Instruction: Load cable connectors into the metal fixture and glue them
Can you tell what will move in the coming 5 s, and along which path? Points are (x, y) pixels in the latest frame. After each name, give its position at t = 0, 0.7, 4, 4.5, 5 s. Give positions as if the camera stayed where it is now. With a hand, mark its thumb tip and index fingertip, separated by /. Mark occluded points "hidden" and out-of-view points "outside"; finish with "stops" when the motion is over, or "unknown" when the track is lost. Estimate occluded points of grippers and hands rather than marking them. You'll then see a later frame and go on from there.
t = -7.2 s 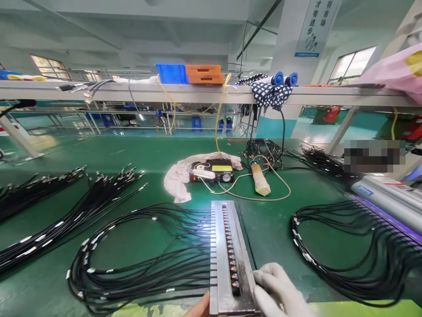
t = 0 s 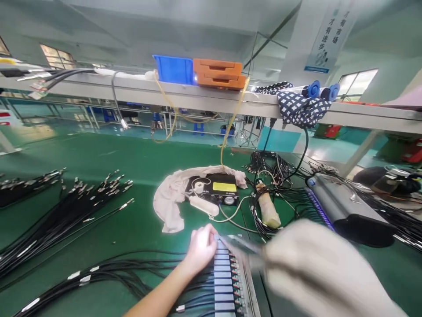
metal fixture with hinged lid: (232, 282) (229, 247) outside stops
bundle of black cables: (119, 277) hidden (117, 298) (111, 270) (89, 293)
left hand: (217, 241)/(216, 239) (211, 244)/(216, 240) outside (145, 307)/(165, 245) (141, 301)/(161, 254)

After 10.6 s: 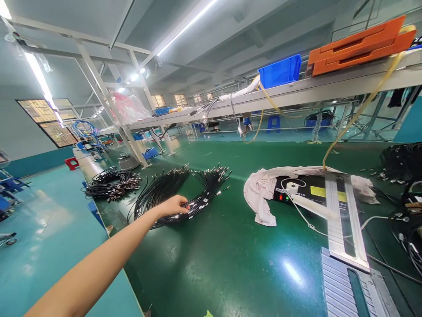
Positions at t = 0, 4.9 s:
bundle of black cables: (191, 201) (205, 189)
bundle of black cables with connectors: (158, 189) (196, 252)
left hand: (191, 211)/(190, 209) (210, 246)/(206, 243)

